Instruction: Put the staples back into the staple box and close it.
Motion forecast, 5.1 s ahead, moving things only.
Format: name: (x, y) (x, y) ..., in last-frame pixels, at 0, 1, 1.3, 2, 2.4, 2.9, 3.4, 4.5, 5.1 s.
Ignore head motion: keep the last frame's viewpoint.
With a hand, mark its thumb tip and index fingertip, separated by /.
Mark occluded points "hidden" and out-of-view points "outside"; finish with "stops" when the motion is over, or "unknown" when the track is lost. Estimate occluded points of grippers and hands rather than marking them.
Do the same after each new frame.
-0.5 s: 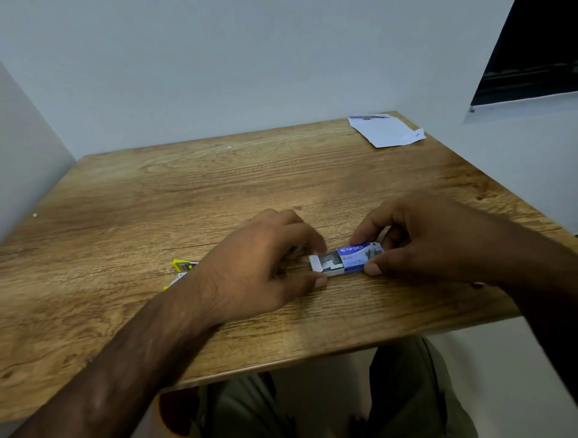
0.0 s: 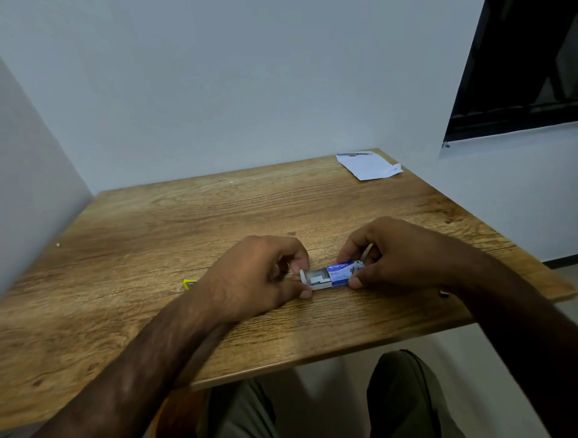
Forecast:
strip of metal staples: (444, 294) (443, 289) (441, 287) (317, 268) (317, 269) (319, 275) hidden hidden hidden
left hand: (313, 291)/(307, 272) (307, 289)/(306, 288) (307, 291)/(305, 290) (304, 288)/(302, 284) (304, 287)/(302, 284) (304, 287)/(302, 262) (316, 279)/(318, 263) (317, 278)/(319, 267) (325, 277)/(325, 267)
right hand: (345, 281)/(335, 266) (436, 300)/(432, 284) (437, 292)/(436, 289) (314, 272)/(310, 264) (314, 272)/(305, 265) (338, 271)/(327, 245) (346, 280)/(332, 262) (340, 282)/(330, 264) (340, 282)/(330, 264)

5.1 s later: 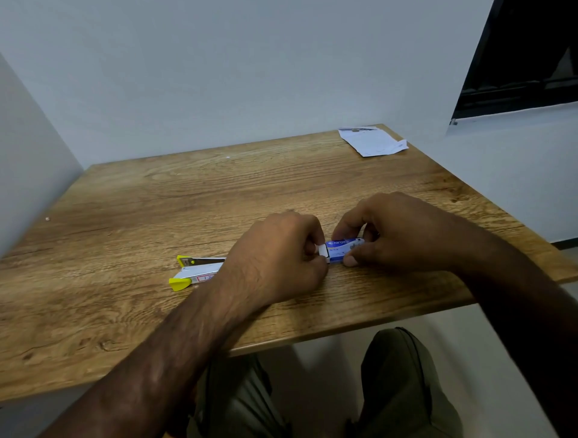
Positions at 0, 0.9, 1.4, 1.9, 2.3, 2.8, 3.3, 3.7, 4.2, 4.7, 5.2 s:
small blue staple box: (342, 250) (350, 249) (343, 249) (343, 249) (341, 249) (340, 250) (225, 247) (197, 261) (215, 258) (243, 220) (237, 155)
yellow and silver stapler: (207, 271) (207, 271) (207, 271) (207, 271) (207, 271) (207, 271) (207, 271) (157, 270) (206, 270) (243, 229) (240, 162)
left hand: (325, 255)/(325, 244) (329, 249)/(324, 243) (329, 250)/(326, 247) (326, 259)/(328, 245) (329, 261)/(328, 244) (326, 261)/(328, 239) (187, 265)/(187, 231) (200, 279)/(196, 243) (219, 275)/(212, 249) (242, 233)/(237, 222) (237, 164)/(231, 158)
right hand: (340, 260)/(329, 242) (351, 257)/(340, 240) (342, 258)/(331, 239) (339, 260)/(328, 238) (342, 264)/(332, 239) (340, 261)/(329, 240) (227, 258)/(222, 240) (196, 275)/(196, 254) (222, 275)/(215, 246) (259, 230)/(246, 213) (248, 162)/(238, 152)

